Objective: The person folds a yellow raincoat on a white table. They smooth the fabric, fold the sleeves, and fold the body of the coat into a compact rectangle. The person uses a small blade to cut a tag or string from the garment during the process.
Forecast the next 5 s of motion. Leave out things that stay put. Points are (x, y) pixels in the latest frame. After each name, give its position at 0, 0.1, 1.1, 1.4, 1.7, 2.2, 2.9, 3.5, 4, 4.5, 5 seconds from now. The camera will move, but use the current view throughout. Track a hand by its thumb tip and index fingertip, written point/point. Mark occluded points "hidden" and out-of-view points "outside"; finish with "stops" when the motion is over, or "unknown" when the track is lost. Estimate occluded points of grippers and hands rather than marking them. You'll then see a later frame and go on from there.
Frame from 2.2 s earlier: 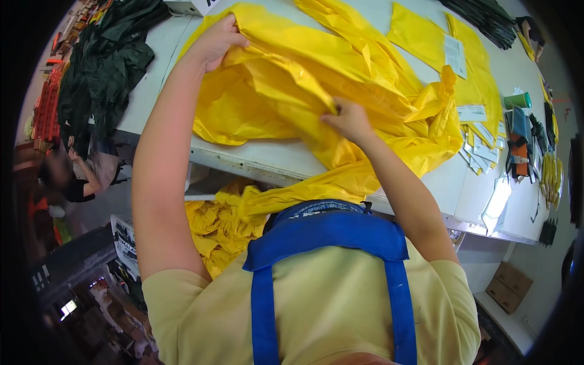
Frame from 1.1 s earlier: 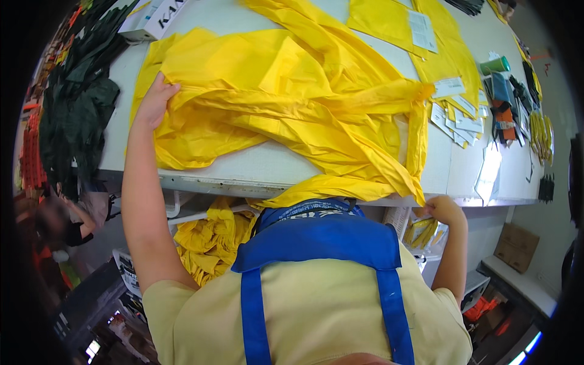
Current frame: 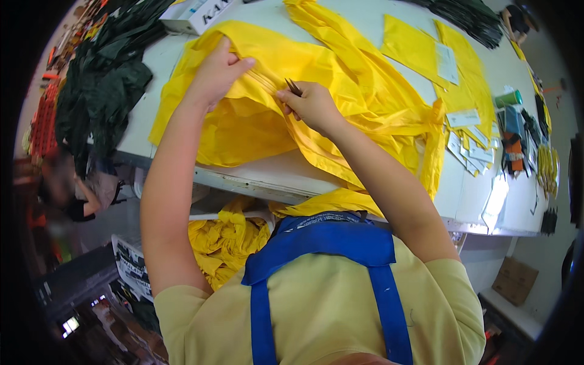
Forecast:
yellow raincoat: (306, 105) (313, 101) (329, 124) (334, 124) (336, 128) (355, 125) (382, 131) (395, 135) (406, 146) (407, 146) (412, 130)
small metal thread snips: (294, 89) (322, 99) (426, 169) (431, 166) (442, 171) (423, 184) (432, 166) (457, 179) (460, 180) (462, 179) (453, 187)
left hand: (253, 62)/(249, 46) (239, 43)/(233, 32) (353, 149)/(357, 135) (364, 154)/(360, 150) (361, 157)/(355, 153) (396, 154)/(398, 143) (438, 150)/(438, 147) (442, 141)/(452, 139) (467, 127)/(462, 127) (454, 143)/(453, 140) (449, 148)/(450, 147)
right hand: (278, 92)/(284, 105) (310, 104)/(319, 114) (422, 172)/(424, 170) (427, 165)/(428, 161) (436, 163)/(437, 165) (417, 180)/(418, 177) (423, 165)/(433, 163) (447, 179)/(448, 172) (453, 179)/(449, 171) (456, 176)/(452, 168) (449, 174)/(456, 168)

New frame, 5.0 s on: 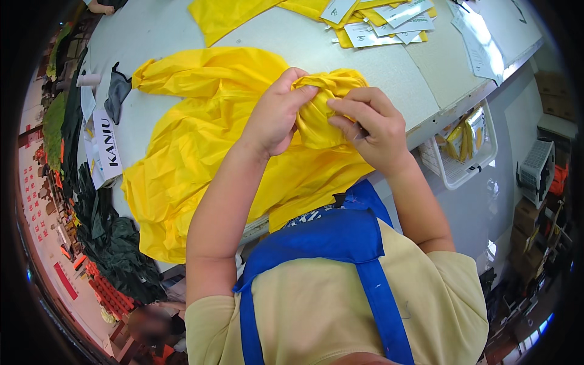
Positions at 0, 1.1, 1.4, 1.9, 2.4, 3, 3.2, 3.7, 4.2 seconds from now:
small metal thread snips: (361, 130) (349, 111) (352, 111) (348, 115) (353, 116) (380, 146) (365, 146) (384, 137) (398, 129)
left hand: (314, 87)/(319, 78) (314, 91)/(317, 83) (314, 92)/(317, 84) (314, 93)/(319, 86) (315, 92)/(320, 86) (318, 92)/(321, 85) (318, 92)/(319, 86) (327, 96)/(327, 92) (327, 96)/(324, 95)
right hand: (343, 117)/(341, 105) (356, 123)/(359, 105) (357, 123)/(359, 105) (354, 125)/(355, 107) (360, 123)/(362, 110) (360, 132)/(363, 118) (359, 131)/(355, 128) (351, 132)/(351, 134) (379, 131)/(383, 118)

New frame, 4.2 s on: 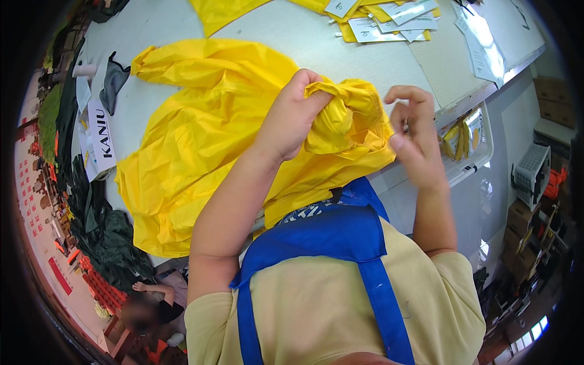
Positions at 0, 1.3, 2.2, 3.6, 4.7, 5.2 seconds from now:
yellow raincoat: (237, 146) (239, 145) (270, 141) (269, 131) (240, 142) (246, 132)
small metal thread snips: (404, 126) (373, 144) (373, 157) (422, 90) hidden (376, 78)
left hand: (333, 89)/(330, 88) (333, 91)/(331, 86) (333, 53)/(333, 42) (368, 154)/(364, 142) (257, 160)/(243, 143) (301, 126)/(300, 126)
right hand: (385, 126)/(390, 114) (368, 121)/(368, 108) (368, 149)/(367, 136) (412, 96)/(391, 87) (385, 68)/(384, 54) (371, 87)/(375, 82)

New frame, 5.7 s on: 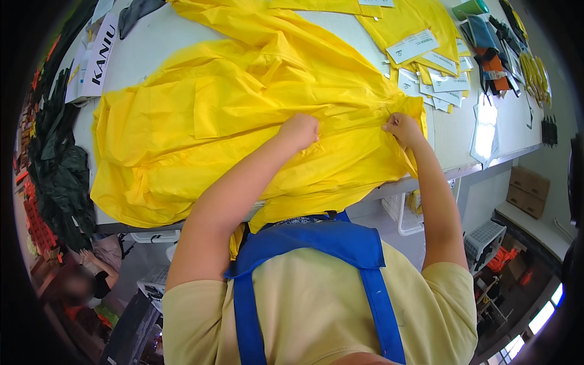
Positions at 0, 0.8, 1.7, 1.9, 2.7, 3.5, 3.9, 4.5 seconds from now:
yellow raincoat: (260, 123) (243, 125) (221, 131) (218, 146) (187, 165) (192, 166) (229, 140) (219, 153)
small metal thread snips: (392, 119) (299, 131) (306, 124) (319, 122) (200, 210) (202, 172) hidden hidden
left hand: (318, 140)/(312, 135) (227, 146)/(225, 144) (225, 147)/(220, 143) (189, 181)/(185, 180) (168, 168)/(172, 157) (181, 193)/(176, 186) (184, 198)/(179, 187) (119, 212)/(115, 209)
right hand: (386, 129)/(393, 128) (293, 138)/(296, 133) (304, 135)/(310, 127) (315, 134)/(320, 125) (203, 207)/(193, 206) (196, 173)/(190, 163) (366, 31)/(374, 26) (408, 35)/(408, 41)

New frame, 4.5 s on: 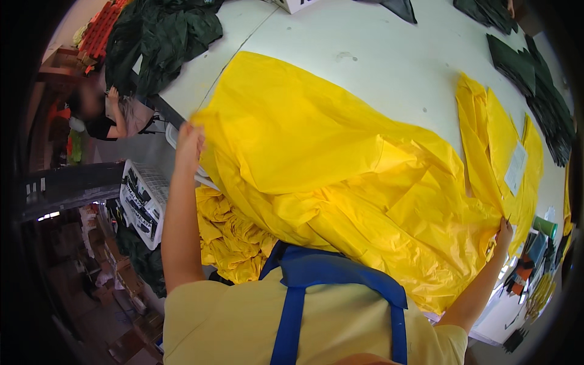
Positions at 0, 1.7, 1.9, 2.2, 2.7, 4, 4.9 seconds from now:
yellow raincoat: (356, 187) hidden hidden (444, 123) (405, 181) (425, 210) (397, 202)

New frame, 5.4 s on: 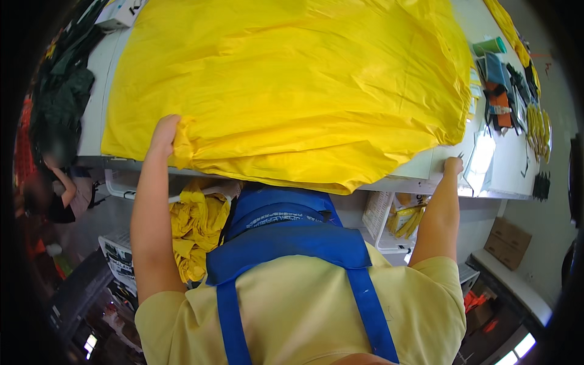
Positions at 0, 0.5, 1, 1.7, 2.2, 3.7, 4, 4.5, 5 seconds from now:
yellow raincoat: (292, 91) (278, 97) (257, 96) (254, 98) (254, 93) (248, 86) (237, 86) (254, 82) (274, 61)
small metal thread snips: (460, 159) (455, 170) (455, 170) (455, 170) (455, 170) hidden hidden hidden hidden
left hand: (180, 116)/(186, 118) (151, 124)/(161, 119) (178, 154)/(177, 156) (184, 129)/(178, 117) (204, 128)/(196, 107) (178, 118)/(170, 101) (137, 101)/(132, 91) (131, 50)/(131, 47) (140, 32)/(135, 25)
right hand: (453, 157)/(458, 159) (370, 137)/(386, 121) (361, 129)/(379, 117) (364, 130)/(382, 118) (347, 195)/(347, 168) (360, 102)/(367, 86) (369, 119)/(374, 102) (367, 124)/(372, 108) (412, 67)/(419, 59)

